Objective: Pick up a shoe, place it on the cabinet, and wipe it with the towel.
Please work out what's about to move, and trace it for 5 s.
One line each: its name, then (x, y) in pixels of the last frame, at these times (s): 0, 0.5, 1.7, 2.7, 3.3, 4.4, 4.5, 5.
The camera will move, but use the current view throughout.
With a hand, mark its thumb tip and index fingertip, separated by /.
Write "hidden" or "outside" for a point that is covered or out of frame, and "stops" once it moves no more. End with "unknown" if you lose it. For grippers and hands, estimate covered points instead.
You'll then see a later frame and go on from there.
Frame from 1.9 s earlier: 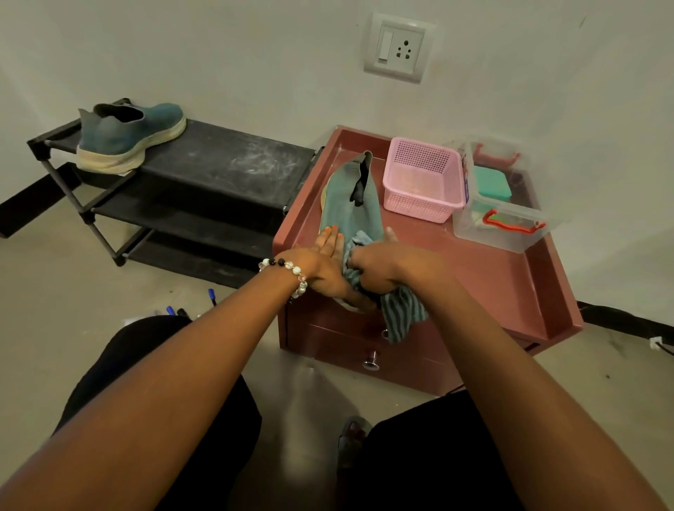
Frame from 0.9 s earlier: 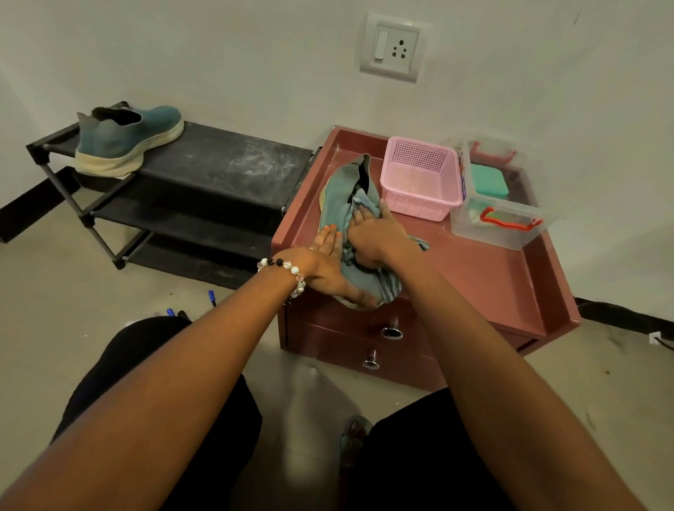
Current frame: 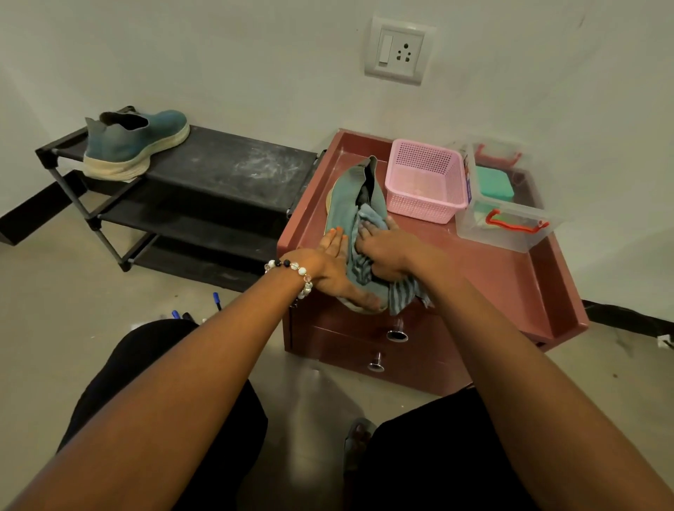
blue striped towel: (388, 279) (391, 300) (400, 298) (405, 313) (395, 277) (393, 289) (394, 307) (384, 276)
left hand: (377, 303)/(345, 231) (372, 308)/(346, 231) (374, 306)/(359, 234) (349, 312)/(352, 230) (356, 323)/(354, 234) (354, 320)/(352, 233) (347, 315)/(350, 230) (354, 317)/(350, 233)
right hand: (374, 258)/(356, 227) (368, 298)/(356, 263) (381, 284)/(359, 261) (394, 291)/(374, 294) (375, 250)/(361, 218) (375, 268)/(356, 233) (381, 285)/(360, 261) (364, 245)/(358, 212)

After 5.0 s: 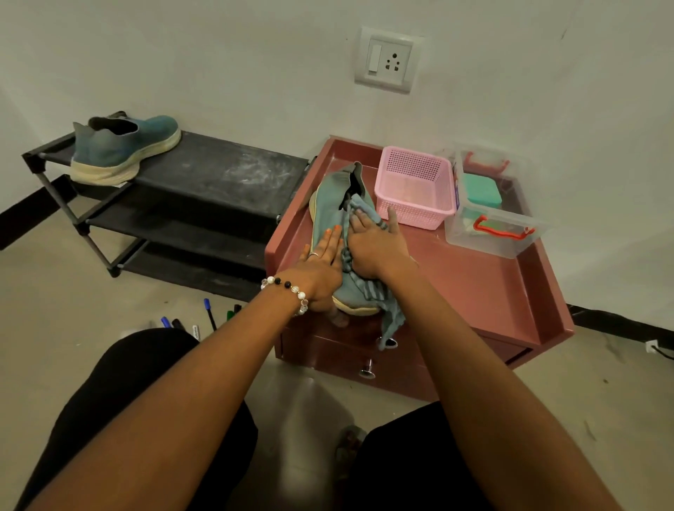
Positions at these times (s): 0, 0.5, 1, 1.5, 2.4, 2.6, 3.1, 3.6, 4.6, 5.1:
teal slip-on shoe: (336, 221) (349, 230) (342, 228) (340, 230) (339, 229) (344, 228) (334, 231) (341, 231) (346, 240) (329, 236)
blue striped towel: (373, 282) (393, 323) (380, 281) (377, 301) (373, 297) (380, 309) (375, 297) (389, 316) (404, 298) (402, 263)
left hand: (342, 324)/(340, 239) (330, 318)/(338, 236) (344, 330)/(351, 248) (336, 318)/(344, 262) (335, 319)/(338, 260) (332, 313)/(338, 252) (342, 322)/(336, 261) (341, 320)/(339, 251) (323, 319)/(335, 251) (356, 323)/(334, 254)
right hand: (353, 251)/(348, 219) (388, 293)/(373, 307) (385, 270)/(363, 255) (371, 277)/(359, 246) (368, 273)/(353, 241) (376, 285)/(357, 266) (359, 264)/(353, 218) (372, 285)/(352, 258) (417, 259)/(407, 262) (422, 241)/(411, 230)

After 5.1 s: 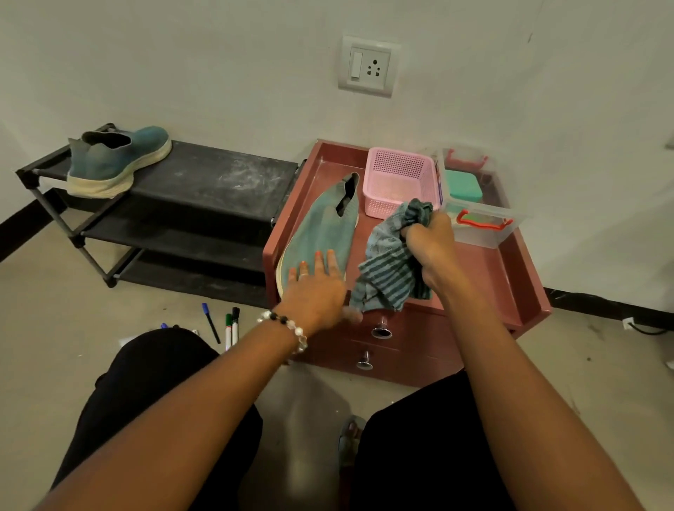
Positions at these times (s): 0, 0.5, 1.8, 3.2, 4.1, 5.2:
teal slip-on shoe: (322, 236) (330, 262) (372, 241) (365, 241) stops
blue striped towel: (392, 257) (405, 267) (389, 284) (362, 292) (381, 276) (391, 273)
left hand: (352, 315)/(328, 252) (293, 329)/(331, 282) (311, 278)/(321, 230) (307, 275)/(326, 231) (317, 288)/(305, 233) (322, 281)/(305, 233)
right hand: (409, 236)/(398, 226) (417, 236)/(412, 232) (356, 288)/(371, 245) (375, 284)/(357, 252) (352, 285)/(358, 245) (359, 284)/(368, 248)

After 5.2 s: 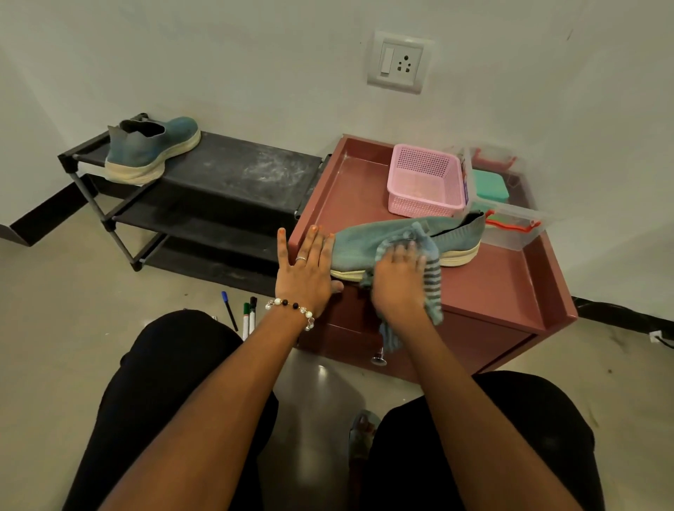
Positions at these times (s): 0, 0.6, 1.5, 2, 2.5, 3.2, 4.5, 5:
teal slip-on shoe: (388, 236) (392, 239) (404, 237) (407, 239) (401, 243) (391, 243) stops
blue striped towel: (413, 270) (424, 279) (382, 295) (370, 284) (426, 267) (434, 275) (423, 279) (422, 255)
left hand: (344, 274)/(330, 226) (341, 270)/(329, 224) (347, 264)/(352, 242) (344, 263)/(352, 232) (337, 265)/(355, 229) (337, 270)/(352, 227) (328, 280)/(348, 248) (342, 252)/(354, 207)
right hand: (381, 278)/(391, 243) (390, 276)/(394, 251) (396, 280)/(367, 250) (372, 291)/(368, 241) (425, 268)/(440, 239) (404, 277)/(423, 238) (440, 269)/(424, 251) (418, 261)/(423, 221)

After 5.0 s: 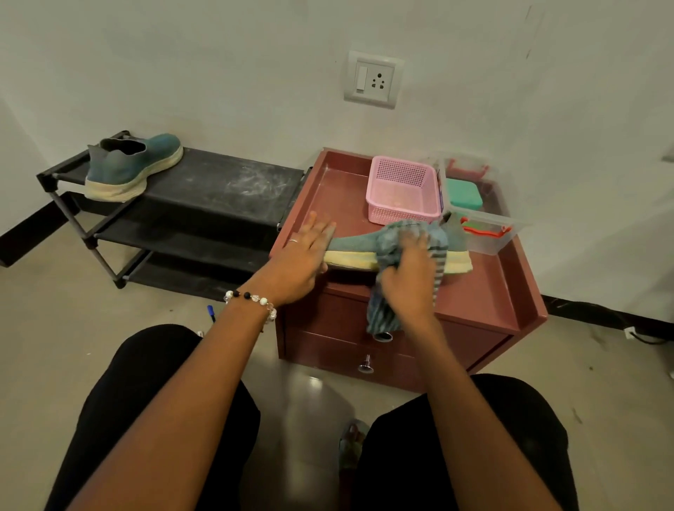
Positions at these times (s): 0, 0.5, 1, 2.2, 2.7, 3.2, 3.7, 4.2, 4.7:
teal slip-on shoe: (371, 251) (368, 248) (398, 238) (396, 237) (380, 233) (384, 234) (378, 234) (396, 238) (390, 233)
blue striped towel: (398, 263) (392, 275) (355, 281) (343, 277) (371, 275) (394, 269) (380, 273) (343, 278) (412, 272)
left hand: (322, 263)/(332, 219) (320, 259)/(318, 206) (311, 265)/(317, 209) (321, 256)/(328, 204) (323, 249)/(328, 200) (327, 249)/(330, 200) (324, 249)/(327, 202) (321, 256)/(329, 205) (339, 252)/(359, 204)
right hand: (394, 269)/(398, 230) (399, 274)/(384, 231) (373, 282)/(348, 237) (365, 279)/(341, 242) (383, 268)/(368, 246) (394, 272)/(391, 235) (400, 269)/(381, 232) (359, 278)/(333, 234) (412, 269)/(419, 226)

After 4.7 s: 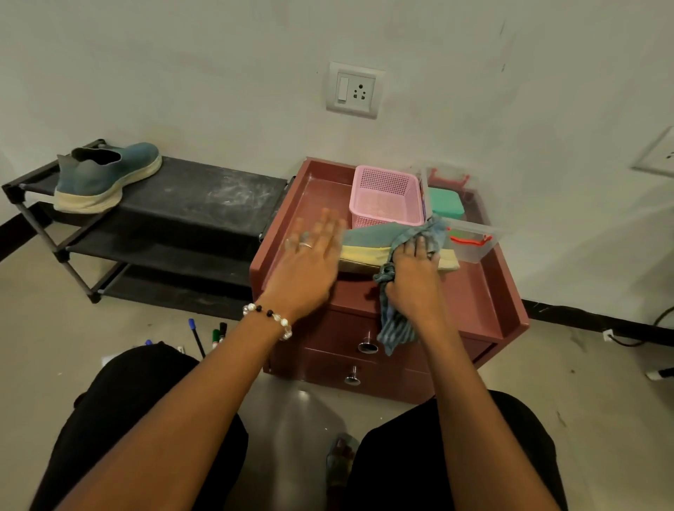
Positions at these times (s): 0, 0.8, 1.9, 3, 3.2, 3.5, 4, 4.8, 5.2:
teal slip-on shoe: (373, 244) (375, 241) (375, 241) (366, 249) (365, 268) (361, 275) (362, 275) (371, 273) (359, 275)
blue striped towel: (396, 282) (396, 283) (401, 278) (389, 289) (400, 317) (401, 307) (415, 304) (330, 315) (424, 311)
left hand: (322, 264)/(341, 215) (352, 270)/(362, 231) (347, 265)/(360, 231) (344, 280)/(358, 253) (330, 302)/(348, 270) (313, 294)/(327, 254) (300, 303)/(323, 258) (308, 305)/(324, 262) (306, 301)/(325, 261)
right hand: (395, 279)/(402, 237) (410, 276)/(407, 237) (417, 269)/(419, 240) (388, 278)/(379, 245) (407, 297)/(404, 258) (378, 323)/(384, 270) (382, 303)/(383, 294) (345, 306)/(334, 289) (380, 299)/(380, 298)

